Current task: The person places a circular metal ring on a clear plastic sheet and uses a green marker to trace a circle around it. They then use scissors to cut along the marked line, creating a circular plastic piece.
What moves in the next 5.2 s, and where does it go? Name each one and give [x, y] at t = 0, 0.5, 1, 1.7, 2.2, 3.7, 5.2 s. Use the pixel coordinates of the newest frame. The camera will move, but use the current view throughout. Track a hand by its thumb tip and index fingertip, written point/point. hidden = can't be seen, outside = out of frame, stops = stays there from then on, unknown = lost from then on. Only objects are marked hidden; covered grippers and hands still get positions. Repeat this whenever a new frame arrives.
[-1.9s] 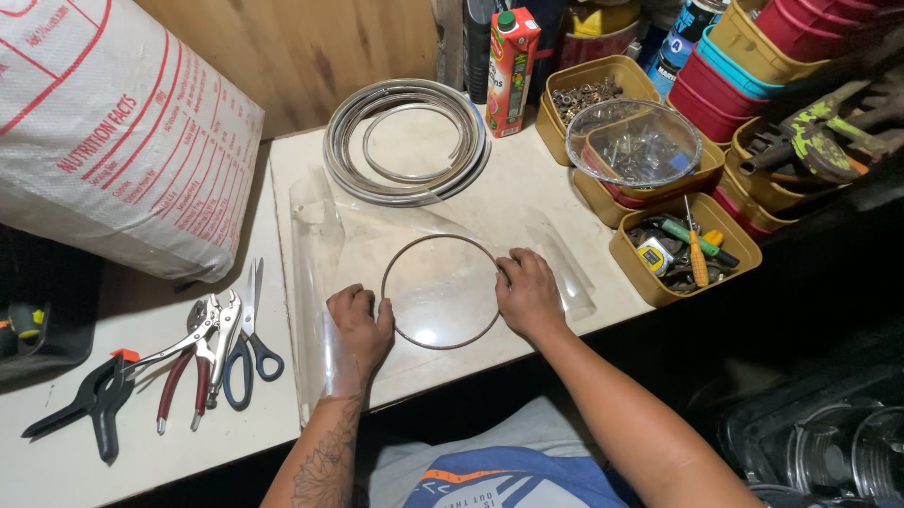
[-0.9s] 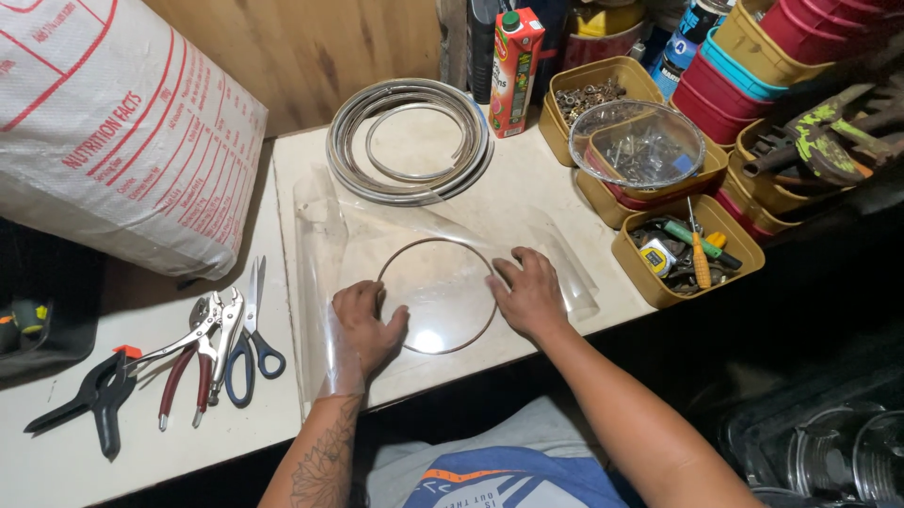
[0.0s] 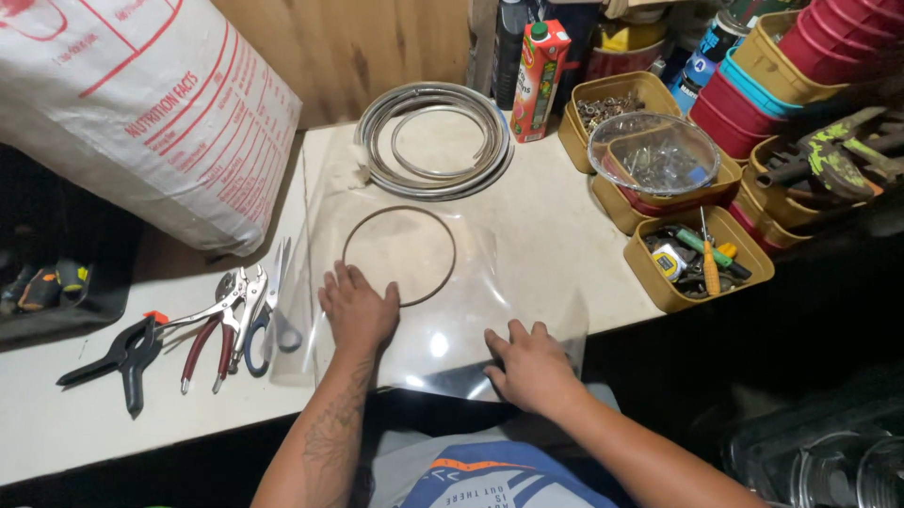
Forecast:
thin brown metal ring: [398, 257] [409, 256] [409, 259] [414, 265] [430, 262] stops
clear plastic sheet: [418, 308] [431, 310] [429, 313] [437, 313] [455, 302] stops
green marker: [708, 250] [708, 250] [708, 250] [708, 250] [708, 250] hidden [475, 274]
black marker cap: [740, 271] [740, 271] [740, 271] [740, 271] hidden hidden [492, 285]
left hand: [392, 286]/[349, 268] [376, 287]/[353, 262] [384, 297]/[352, 271] [409, 312]/[368, 289] [252, 313]/[239, 303] [735, 268]/[723, 271] [493, 281]/[487, 270]
right hand: [487, 371]/[490, 331] [510, 363]/[504, 333] [526, 370]/[514, 347] [454, 306]/[467, 274] [467, 302]/[480, 268] [477, 293]/[482, 260] [491, 296]/[488, 288]

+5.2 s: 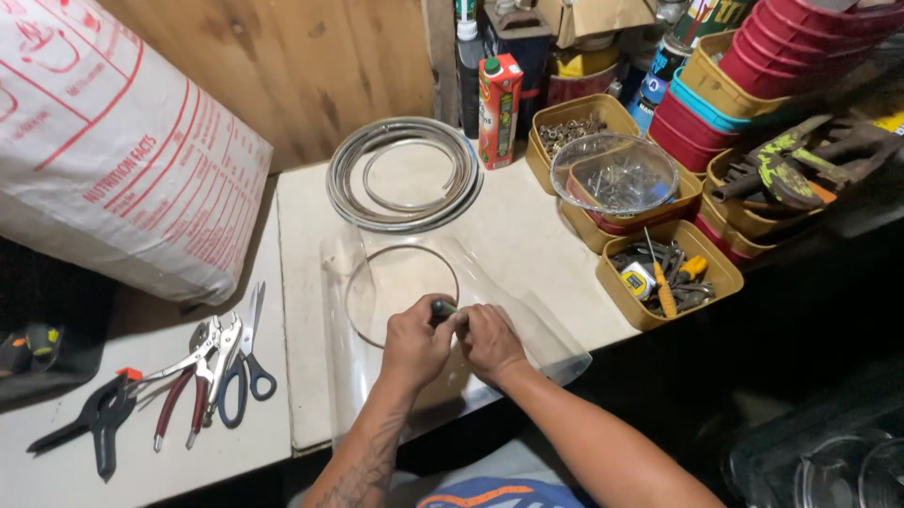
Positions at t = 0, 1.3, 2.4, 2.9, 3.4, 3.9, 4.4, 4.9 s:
thin brown metal ring: [403, 296] [403, 296] [401, 293] [397, 292] [376, 288] stops
green marker: [442, 309] [347, 320] [359, 328] stops
black marker cap: [462, 317] [505, 281] [475, 318] [527, 283] [550, 280] stops
left hand: [458, 316]/[452, 305] [377, 327]/[362, 310] [388, 336]/[378, 322] stops
right hand: [462, 328]/[459, 321] [497, 280]/[500, 277] [453, 328]/[481, 322] [506, 275]/[502, 276] [551, 259]/[539, 277] [547, 259]/[535, 277] [543, 258]/[534, 278] [539, 259]/[531, 278]

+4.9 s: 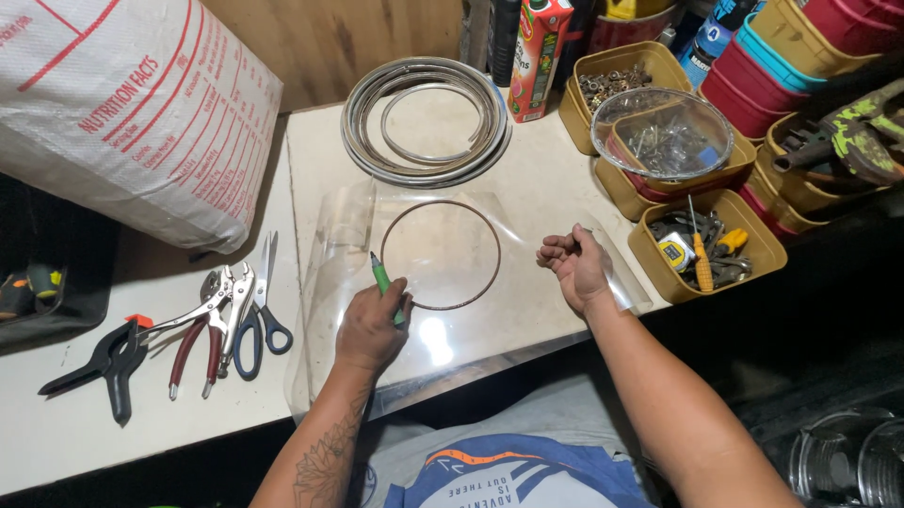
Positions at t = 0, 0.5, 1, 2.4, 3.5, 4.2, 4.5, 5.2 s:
thin brown metal ring: [441, 255] [441, 255] [441, 255] [441, 255] [441, 255] [441, 255] [441, 255] [486, 262]
clear plastic sheet: [453, 292] [453, 292] [454, 292] [459, 301] [466, 314] [485, 317] [493, 303] [479, 306]
green marker: [386, 289] [386, 289] [387, 288] [287, 279] [277, 273] [381, 295] [497, 219] [417, 274]
black marker cap: [575, 247] [570, 250] [576, 247] [557, 279] [613, 254] [559, 274] [557, 267] [573, 269]
left hand: [408, 298]/[404, 284] [409, 298]/[405, 284] [408, 297]/[405, 284] [318, 296]/[303, 273] [332, 327]/[297, 271] [416, 360]/[406, 302] [549, 279]/[526, 190] [441, 297]/[434, 259]
right hand: [577, 225]/[566, 245] [569, 225]/[548, 241] [580, 224]/[566, 244] [542, 283]/[549, 277] [618, 228]/[602, 252] [542, 276]/[540, 266] [540, 273]/[543, 267] [560, 267]/[556, 247]

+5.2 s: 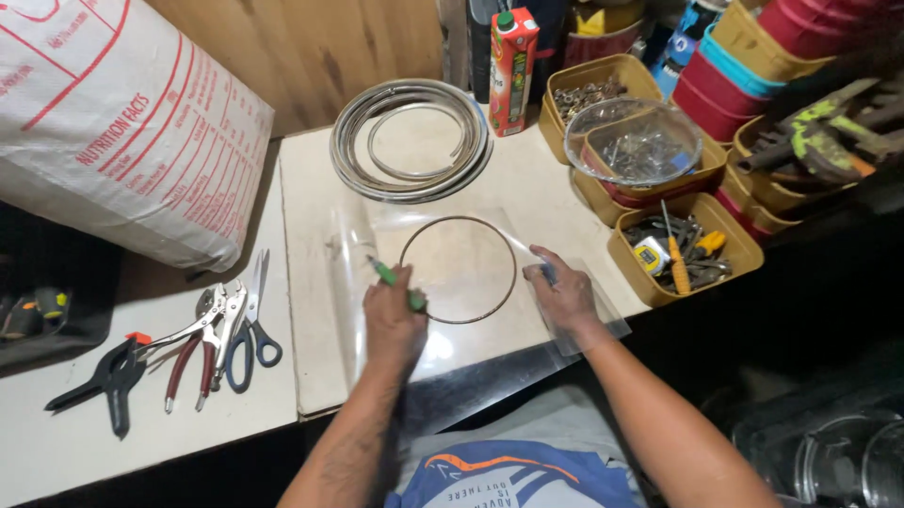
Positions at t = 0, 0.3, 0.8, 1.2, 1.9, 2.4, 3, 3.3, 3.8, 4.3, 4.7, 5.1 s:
green marker: [395, 284] [381, 287] [395, 295] [394, 298] [467, 219] [515, 219] [482, 198] [442, 196] [403, 224] [408, 278] [449, 310] [485, 301]
black marker cap: [548, 274] [531, 284] [524, 289] stops
left hand: [420, 306]/[411, 268] [416, 305]/[397, 273] [423, 312]/[412, 284] [422, 310]/[413, 287] [488, 224]/[477, 215] [523, 233]/[510, 230] [494, 212]/[477, 209] [456, 206]/[438, 208] [414, 239]/[399, 237] [409, 298]/[400, 287] [451, 330]/[440, 317] [487, 319]/[481, 312]
right hand: [535, 272]/[531, 253] [515, 289]/[518, 278] [502, 302]/[521, 288] [499, 306]/[521, 287] [498, 306]/[519, 284] [495, 303]/[520, 281] [501, 305]/[524, 287] [502, 306]/[524, 288] [501, 305]/[524, 289] [498, 304]/[517, 282] [496, 303]/[518, 285] [496, 302]/[512, 276]

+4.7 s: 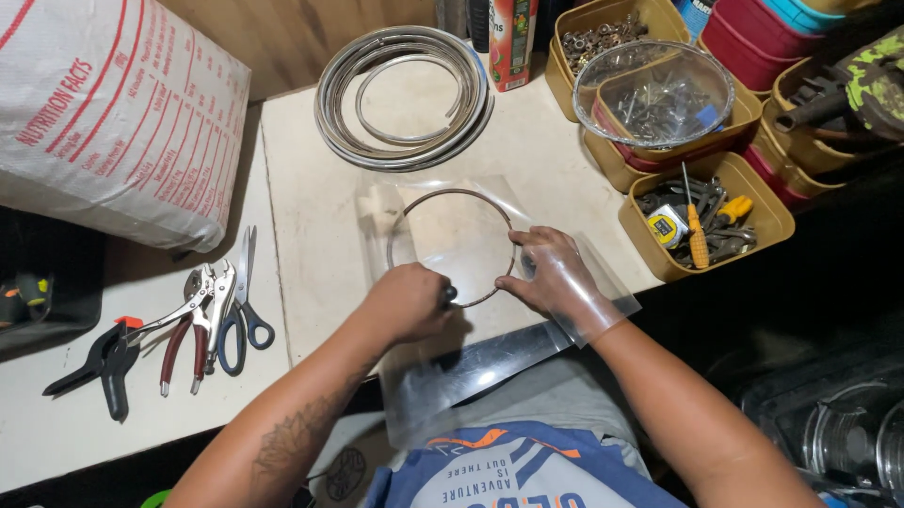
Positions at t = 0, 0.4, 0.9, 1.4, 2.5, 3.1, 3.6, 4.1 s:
green marker: [446, 294] [485, 285] [490, 281] [506, 266] [483, 227] [462, 230] [467, 225] [475, 223]
black marker cap: [527, 262] [526, 264] [529, 265] [529, 266] [528, 265] [527, 265] [537, 273] [526, 301]
left hand: [448, 316]/[438, 301] [486, 305]/[481, 297] [491, 301]/[486, 292] [506, 284]/[506, 272] [499, 240]/[490, 224] [479, 239]/[467, 227] [483, 234]/[472, 219] [492, 232]/[482, 219]
right hand: [498, 285]/[521, 264] [498, 283]/[515, 254] [516, 271]/[511, 246] [524, 274]/[511, 242] [496, 284]/[526, 271] [496, 282]/[527, 274] [517, 274]/[532, 273] [506, 306]/[500, 279]

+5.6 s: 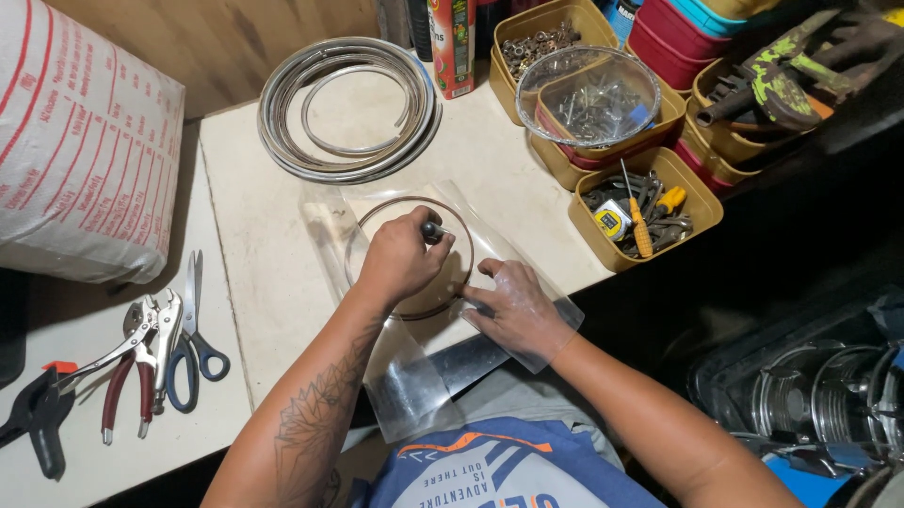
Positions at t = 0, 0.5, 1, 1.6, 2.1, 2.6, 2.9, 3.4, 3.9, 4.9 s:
green marker: [432, 231] [434, 232] [450, 209] [452, 205] [463, 202] [479, 226] [466, 212] [441, 226] [427, 240] [471, 284]
left hand: [448, 239]/[437, 226] [450, 240]/[439, 227] [461, 222]/[449, 210] [461, 220]/[450, 209] [470, 217]/[458, 203] [487, 242]/[473, 229] [477, 231]/[461, 217] [457, 241]/[440, 227] [447, 250]/[434, 241] [467, 276]/[474, 268]
right hand: [466, 315]/[462, 293] [467, 316]/[464, 295] [466, 316]/[466, 297] [468, 315]/[461, 294] [468, 315]/[462, 292] [465, 318]/[477, 306] [466, 318]/[476, 305] [467, 311]/[467, 296] [463, 270]/[457, 249] [469, 239]/[454, 222]

